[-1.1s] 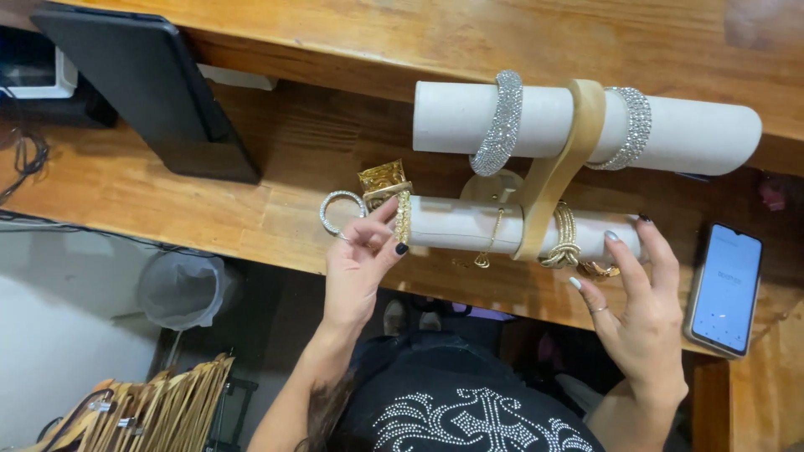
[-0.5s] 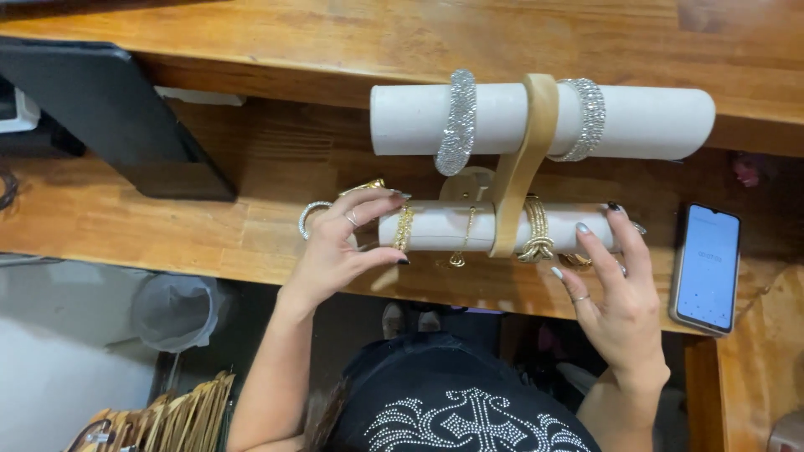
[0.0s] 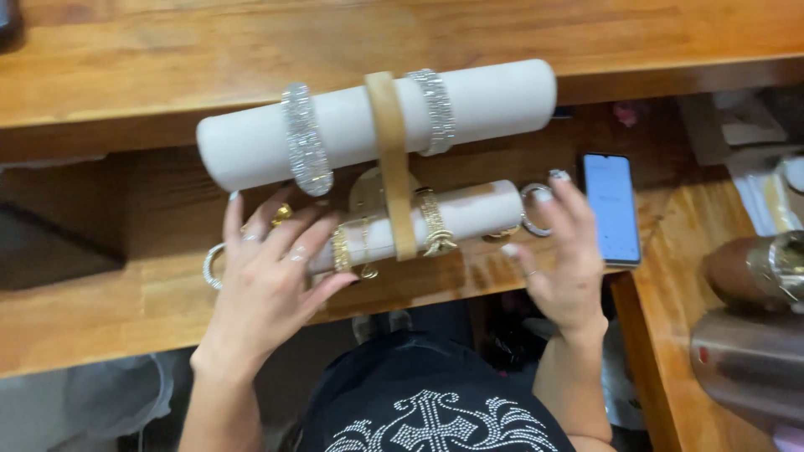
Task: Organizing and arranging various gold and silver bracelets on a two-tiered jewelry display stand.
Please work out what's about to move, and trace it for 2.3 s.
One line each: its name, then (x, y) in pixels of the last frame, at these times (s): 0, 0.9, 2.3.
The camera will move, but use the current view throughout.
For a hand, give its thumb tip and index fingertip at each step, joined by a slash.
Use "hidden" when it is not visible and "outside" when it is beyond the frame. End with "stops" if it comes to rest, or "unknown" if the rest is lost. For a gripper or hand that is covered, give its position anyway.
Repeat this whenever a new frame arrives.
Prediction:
chunky gold chain cuff bracelet: (502, 234) (544, 200) (513, 200)
left hand: (354, 275)/(333, 220) (308, 278)/(304, 238) (315, 280)/(311, 243)
right hand: (515, 243)/(539, 202) (576, 211)/(562, 205) (489, 243)/(521, 175)

